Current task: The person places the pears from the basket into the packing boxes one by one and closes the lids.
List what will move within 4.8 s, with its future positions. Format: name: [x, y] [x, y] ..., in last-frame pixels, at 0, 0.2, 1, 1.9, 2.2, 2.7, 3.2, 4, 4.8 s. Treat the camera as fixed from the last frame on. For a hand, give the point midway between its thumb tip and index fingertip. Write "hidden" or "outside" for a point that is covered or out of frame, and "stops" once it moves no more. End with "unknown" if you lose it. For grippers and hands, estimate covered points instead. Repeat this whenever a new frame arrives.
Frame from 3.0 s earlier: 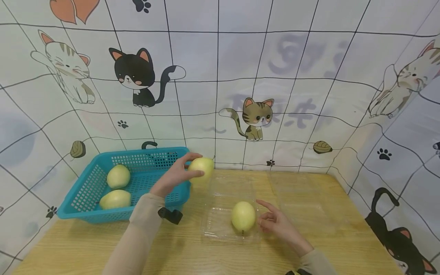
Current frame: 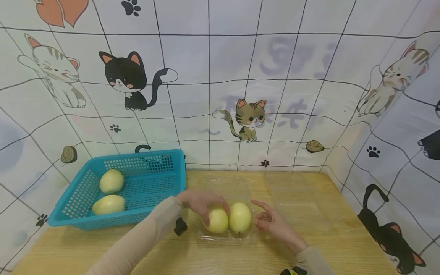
left hand: [220, 221] [220, 222] [221, 222] [223, 215] [223, 212] [219, 203] [215, 199] [210, 193] [208, 194]
right hand: [256, 211] [256, 211] [256, 210] [256, 211] [255, 211] [256, 211] [257, 209] [255, 199] [252, 195]

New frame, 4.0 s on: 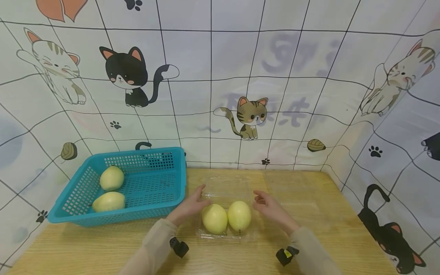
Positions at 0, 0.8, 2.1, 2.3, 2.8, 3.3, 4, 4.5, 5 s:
left hand: [210, 191] [209, 192] [210, 191] [209, 191] [210, 190] [210, 189] [208, 195] [206, 198] [205, 200]

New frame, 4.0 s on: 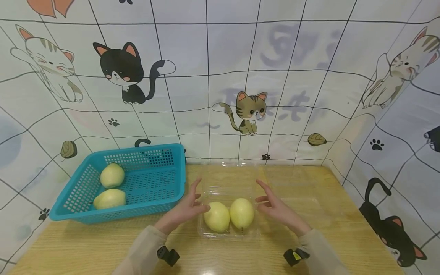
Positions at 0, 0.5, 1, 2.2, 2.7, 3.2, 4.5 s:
left hand: [207, 192] [206, 195] [204, 197] [204, 207] [206, 212] [205, 209] [207, 205]
right hand: [259, 193] [260, 196] [263, 199] [260, 207] [259, 210] [258, 208] [258, 205]

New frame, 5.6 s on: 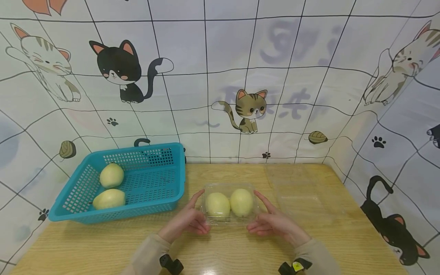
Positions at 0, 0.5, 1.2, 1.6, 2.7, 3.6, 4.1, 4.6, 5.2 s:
left hand: [207, 204] [207, 204] [208, 205] [207, 205] [209, 209] [219, 205] [221, 204] unknown
right hand: [259, 205] [259, 205] [259, 205] [259, 208] [253, 208] [247, 205] [247, 205] unknown

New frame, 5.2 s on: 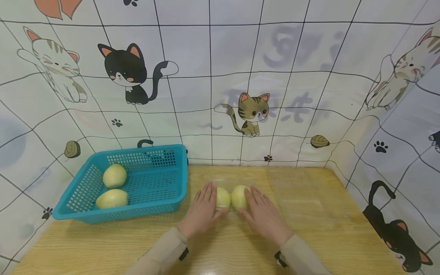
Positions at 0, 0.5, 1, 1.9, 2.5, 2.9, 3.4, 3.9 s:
yellow-green pear: [219, 199] [219, 193] [219, 189] [218, 181] [218, 173] [217, 171] stops
yellow-green pear: [241, 197] [241, 191] [240, 187] [239, 180] [237, 173] [236, 169] stops
clear plastic clamshell box: [230, 199] [230, 193] [230, 189] [229, 181] [227, 173] [226, 170] stops
right hand: [246, 200] [244, 193] [243, 188] [243, 181] [240, 175] [243, 179] [247, 189] [255, 199]

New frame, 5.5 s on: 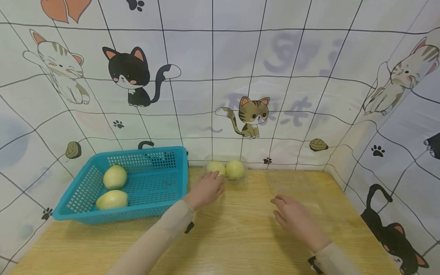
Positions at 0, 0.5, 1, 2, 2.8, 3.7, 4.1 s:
clear plastic clamshell box: [300, 202] [300, 202] [300, 202] [300, 202] [301, 202] [300, 207] [290, 209]
left hand: [228, 183] [227, 189] [226, 195] [219, 205] [215, 209] [213, 213] [213, 215]
right hand: [275, 206] [289, 205] [304, 208] [324, 201] [328, 202] [327, 206] [321, 210]

